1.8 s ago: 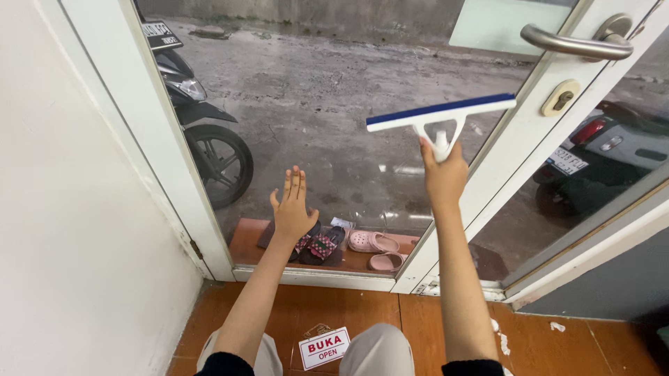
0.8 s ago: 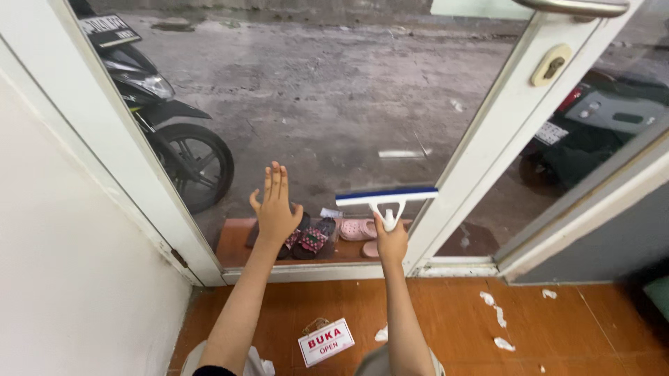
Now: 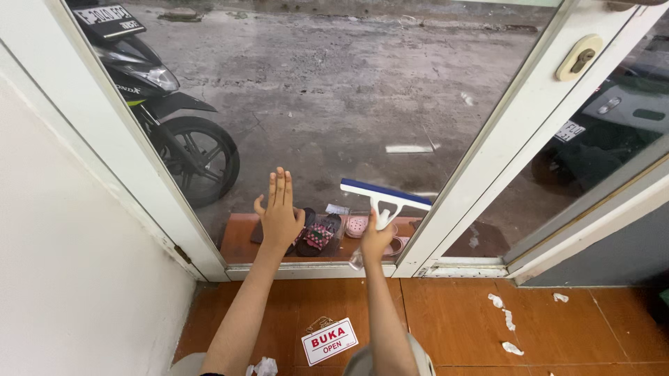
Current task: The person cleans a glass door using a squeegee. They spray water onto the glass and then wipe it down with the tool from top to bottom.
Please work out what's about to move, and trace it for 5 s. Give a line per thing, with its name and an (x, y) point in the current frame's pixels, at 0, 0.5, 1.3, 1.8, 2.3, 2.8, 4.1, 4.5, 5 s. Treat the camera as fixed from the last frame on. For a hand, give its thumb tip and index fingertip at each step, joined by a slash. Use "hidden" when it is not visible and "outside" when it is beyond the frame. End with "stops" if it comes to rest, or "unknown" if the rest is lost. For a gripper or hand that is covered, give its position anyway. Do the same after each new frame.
white spray squeegee with blue blade: (383, 212) (405, 218) (374, 210) (318, 201) (269, 206) (241, 217) (310, 223) (260, 239) (222, 230)
left hand: (294, 210)/(286, 174) (287, 219)/(277, 184) (226, 247)/(203, 224) (217, 254)/(195, 229) (207, 256)/(185, 230) (201, 247)/(180, 225) (225, 266)/(216, 237) (200, 258)/(189, 228) (207, 257)/(198, 228)
right hand: (374, 211)/(373, 216) (409, 214)/(391, 227) (376, 201)/(361, 211) (309, 198)/(306, 205) (256, 206)/(262, 210) (235, 229)/(249, 222) (304, 236)/(326, 226) (260, 254)/(277, 241) (230, 239)/(241, 235)

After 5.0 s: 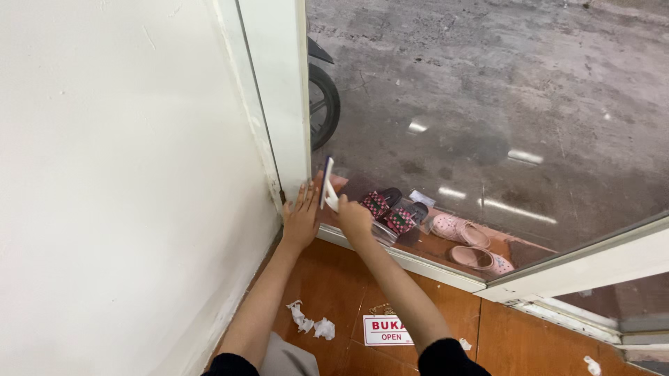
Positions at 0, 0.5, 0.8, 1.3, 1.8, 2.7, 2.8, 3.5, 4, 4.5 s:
white spray squeegee with blue blade: (330, 194) (403, 218) (447, 235) (467, 241) (548, 236) (478, 260) (474, 270) (504, 254) (470, 272) (499, 266)
left hand: (315, 216)/(315, 188) (344, 219)/(356, 196) (388, 232)/(402, 210) (443, 244)/(441, 217) (430, 234)/(427, 208) (422, 241)/(425, 219) (422, 242)/(425, 220) (424, 246)/(431, 226) (422, 255)/(432, 236) (391, 252)/(400, 231)
right hand: (335, 205)/(346, 205) (394, 232)/(420, 231) (435, 246)/(456, 244) (450, 256)/(474, 254) (531, 241)/(542, 246) (468, 264)/(482, 260) (465, 274)/(476, 276) (494, 257)/(506, 252) (461, 273)/(468, 271) (502, 269)/(494, 267)

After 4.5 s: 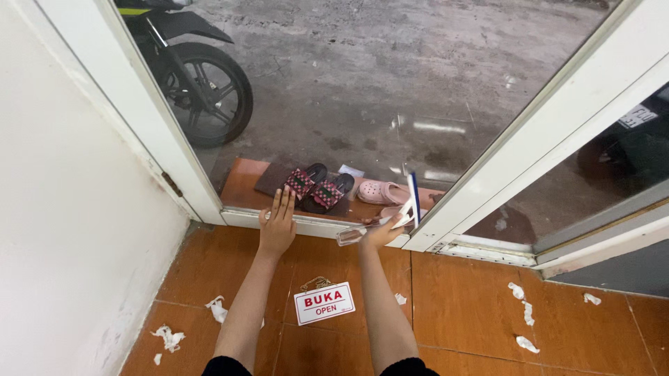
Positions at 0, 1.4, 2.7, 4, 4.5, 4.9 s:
white spray squeegee with blue blade: (403, 213) (267, 209) (301, 200) (262, 212) (243, 201) (322, 214)
left hand: (288, 217)/(291, 192) (207, 233)/(199, 206) (225, 224)/(214, 198) (190, 225)/(180, 199) (199, 227)/(188, 201) (236, 230)/(234, 203)
right hand: (404, 214)/(401, 216) (258, 204)/(259, 205) (290, 205)/(299, 206) (257, 226)/(270, 219) (243, 216)/(255, 210) (325, 227)/(338, 222)

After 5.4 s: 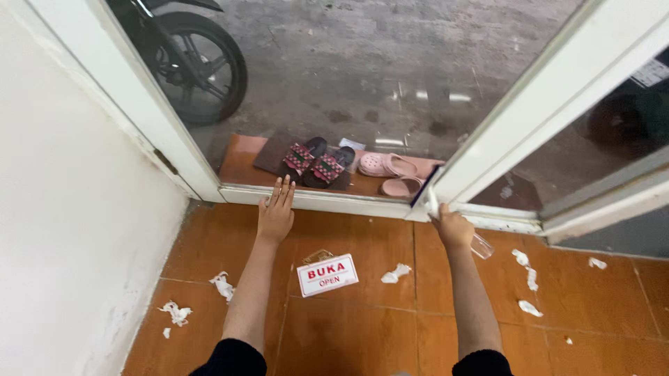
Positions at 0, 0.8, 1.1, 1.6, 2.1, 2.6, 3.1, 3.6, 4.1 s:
white spray squeegee with blue blade: (432, 201) (407, 255) (372, 264) (358, 260) (355, 253) (351, 252) (395, 221) (604, 85) outside
red and white BUKA OPEN sign: (327, 275) (327, 275) (333, 275) (332, 273) (330, 271) (329, 272) (328, 230) (459, 159) hidden
left hand: (287, 209)/(292, 182) (317, 250)/(316, 244) (308, 274)/(310, 265) (322, 265)/(329, 250) (322, 259)/(327, 250) (337, 256)/(338, 250) (372, 220)/(362, 223) (506, 64)/(482, 92) unknown
right hand: (428, 215)/(444, 211) (402, 271)/(407, 267) (365, 278)/(370, 270) (348, 270)/(349, 265) (345, 261)/(346, 257) (339, 264)/(341, 254) (374, 231)/(376, 228) (556, 98)/(550, 105) outside

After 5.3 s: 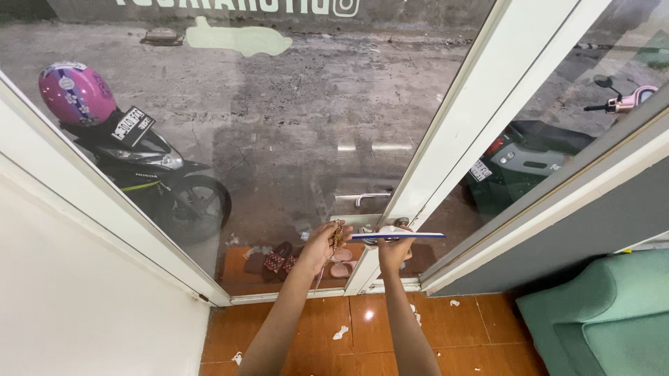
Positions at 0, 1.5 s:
red and white BUKA OPEN sign: (322, 272) (383, 240)
right hand: (379, 234)/(401, 227) (402, 237)/(413, 238)

